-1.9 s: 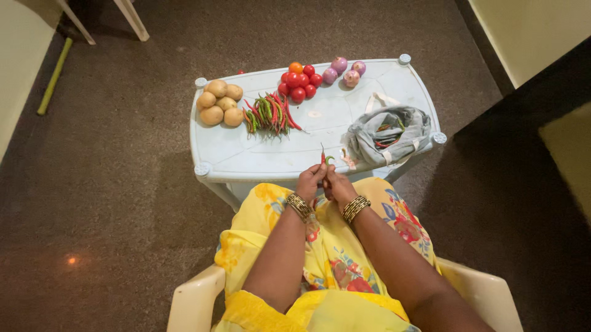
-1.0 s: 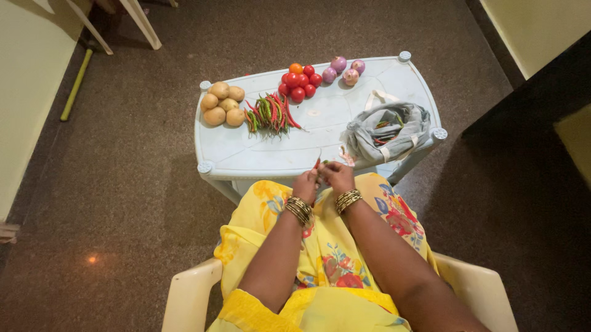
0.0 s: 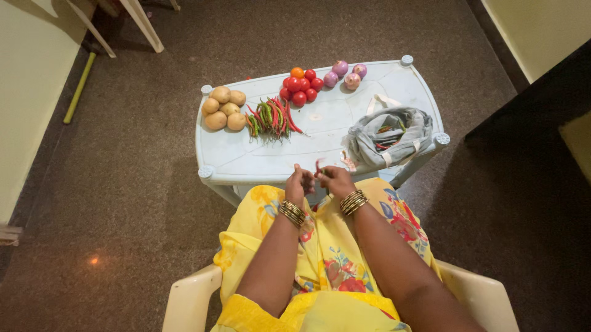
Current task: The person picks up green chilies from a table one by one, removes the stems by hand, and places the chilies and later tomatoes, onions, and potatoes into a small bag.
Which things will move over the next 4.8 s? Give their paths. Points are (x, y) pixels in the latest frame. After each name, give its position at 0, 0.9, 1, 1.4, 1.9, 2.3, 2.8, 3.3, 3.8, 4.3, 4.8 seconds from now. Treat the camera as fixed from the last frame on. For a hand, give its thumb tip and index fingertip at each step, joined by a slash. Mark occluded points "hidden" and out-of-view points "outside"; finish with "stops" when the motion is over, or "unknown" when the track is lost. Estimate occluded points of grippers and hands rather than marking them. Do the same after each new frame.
red chili: (318, 169) (328, 159) (333, 159) (334, 159) (320, 163) (315, 161) (327, 160) (339, 154) (281, 116) hidden hidden
green chili: hidden hidden hidden hidden (330, 174) (326, 165) (333, 163) (304, 139) (278, 116) (252, 95) hidden
left hand: (296, 167)/(310, 178) (320, 179)/(319, 184) (323, 180)/(323, 185) (324, 181)/(324, 187) (322, 176)/(322, 184) (316, 174)/(318, 183) (325, 178)/(325, 181) (310, 153)/(317, 163) (294, 148)/(301, 153) (291, 147)/(296, 152) (296, 152)/(300, 158)
right hand: (318, 175)/(316, 175) (320, 171)/(319, 176) (327, 164)/(325, 167) (328, 163)/(327, 167) (331, 163)/(328, 161) (322, 175)/(321, 164) (328, 170)/(326, 166) (342, 154)/(341, 161) (277, 115)/(278, 109) (252, 98)/(252, 89) (346, 113)/(347, 110)

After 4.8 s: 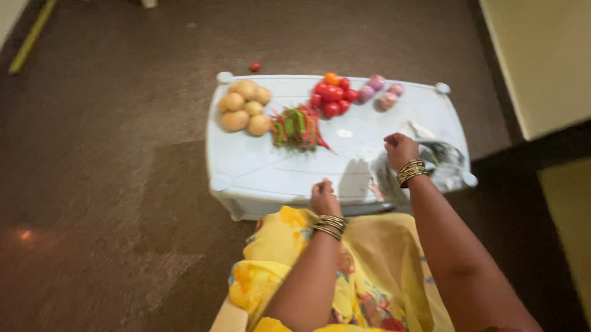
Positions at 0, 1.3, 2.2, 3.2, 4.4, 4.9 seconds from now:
long red chili: hidden hidden hidden hidden (395, 187) (376, 207)
green chili: hidden hidden hidden hidden (386, 190) (373, 212)
left hand: (326, 179)/(329, 186) (321, 185)/(325, 190) (325, 185)/(327, 190) (323, 184)/(327, 190) (354, 194)/(349, 188) (359, 215)/(357, 221)
right hand: (386, 144)/(387, 141) (411, 176)/(412, 169) (407, 173)/(405, 164) (425, 169)/(427, 172) (402, 182)/(404, 180) (372, 211)/(378, 203)

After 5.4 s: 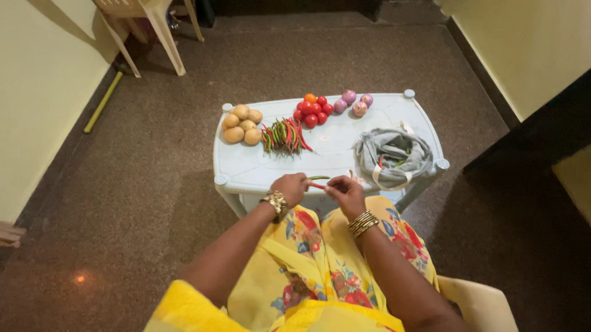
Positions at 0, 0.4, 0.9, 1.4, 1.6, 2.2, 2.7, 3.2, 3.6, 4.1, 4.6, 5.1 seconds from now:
long red chili: (319, 186) (266, 160) (283, 147) (302, 155) (306, 166) (312, 171) (318, 168) (301, 180) (313, 174) (318, 164) stops
green chili: (318, 178) (253, 149) (250, 148) (283, 154) (296, 159) (305, 164) (300, 169) (286, 169) (291, 178) (312, 162) stops
left hand: (310, 182)/(304, 187) (251, 160)/(261, 167) (248, 154)/(255, 160) (280, 161)/(283, 170) (289, 167)/(291, 179) (297, 170)/(297, 183) (292, 168)/(291, 177) (284, 162)/(284, 164) (290, 165)/(288, 170) (301, 177)/(300, 182) stops
right hand: (326, 187)/(328, 183) (276, 160)/(276, 157) (276, 160)/(276, 156) (290, 165)/(292, 158) (314, 157)/(313, 153) (322, 164)/(319, 162) (311, 165)/(308, 165) (295, 178)/(292, 178) (306, 173)/(303, 171) (306, 169)/(305, 167) (313, 163)/(313, 161) (306, 168)/(305, 166)

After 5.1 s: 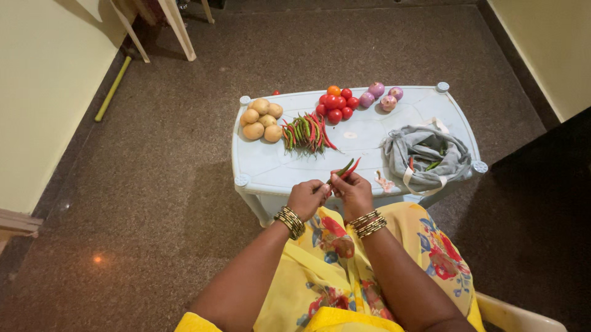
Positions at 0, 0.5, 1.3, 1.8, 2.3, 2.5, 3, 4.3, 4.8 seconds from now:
right hand: (334, 177)/(333, 174) (336, 175)/(333, 174) (340, 174)/(337, 171) (334, 178)/(332, 174) (343, 173)/(342, 169) (325, 182)/(322, 179) (350, 172)/(348, 171) (341, 178)/(339, 174) (341, 177)/(338, 174)

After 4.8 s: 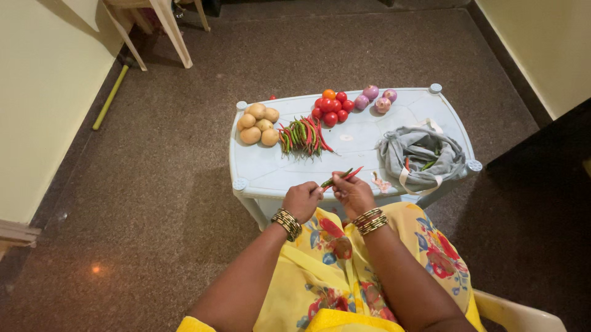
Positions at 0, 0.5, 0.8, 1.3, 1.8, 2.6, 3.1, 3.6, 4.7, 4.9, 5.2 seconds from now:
long red chili: (347, 177) (342, 179) (341, 179) (341, 179) (345, 173) (327, 159) hidden hidden hidden hidden hidden
green chili: (338, 177) (334, 179) (333, 179) (332, 180) (336, 174) (319, 165) hidden hidden hidden hidden hidden
left hand: (321, 188)/(320, 195) (322, 188)/(321, 195) (321, 188)/(319, 195) (320, 188)/(319, 195) (323, 195)/(319, 197) (329, 220)/(319, 209) (318, 214)/(312, 208) (324, 219)/(314, 210) (317, 222)/(310, 211) stops
right hand: (336, 177)/(334, 175) (347, 172)/(345, 170) (344, 173)/(342, 172) (342, 174)/(340, 172) (333, 179)/(327, 176) (317, 169)/(316, 167) (299, 126)/(298, 124) (383, 136)/(383, 132) (419, 172)/(419, 166) (417, 180)/(420, 170) (424, 164)/(422, 162)

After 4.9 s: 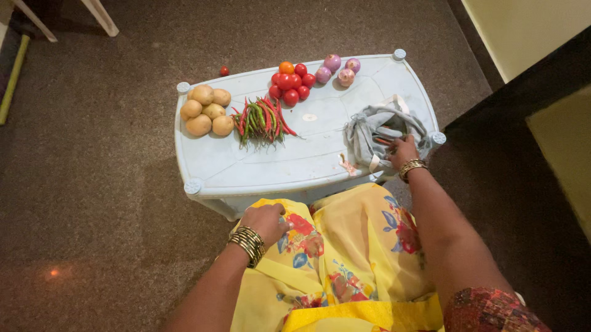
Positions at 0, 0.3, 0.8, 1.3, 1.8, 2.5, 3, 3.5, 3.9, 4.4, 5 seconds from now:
grey cloth bag: (386, 135) (386, 135) (387, 136) (387, 131) (386, 123) (391, 124) stops
curved light green chili: hidden hidden hidden hidden hidden hidden (417, 108) (295, 183) (277, 165) (272, 159) (282, 164)
dark green chili: hidden hidden hidden hidden hidden hidden (428, 113) (305, 177) (300, 141) (281, 173) (285, 173)
left hand: (290, 227)/(281, 215) (290, 227)/(282, 214) (291, 206)/(286, 203) (289, 204)/(284, 202) (289, 205)/(285, 203) (288, 204)/(283, 204) (291, 207)/(286, 206) (289, 196)/(282, 189) (270, 179)/(274, 187) (266, 173)/(273, 181) (276, 179)/(280, 191)
right hand: (389, 158)/(391, 147) (395, 140)/(393, 139) (391, 122)/(391, 121) (392, 120)/(390, 112) (394, 107)/(405, 106) (412, 90)/(411, 85) (433, 111)/(437, 109) (314, 176)/(312, 170) (310, 136)/(315, 133) (283, 175)/(287, 150) (297, 162)/(303, 150)

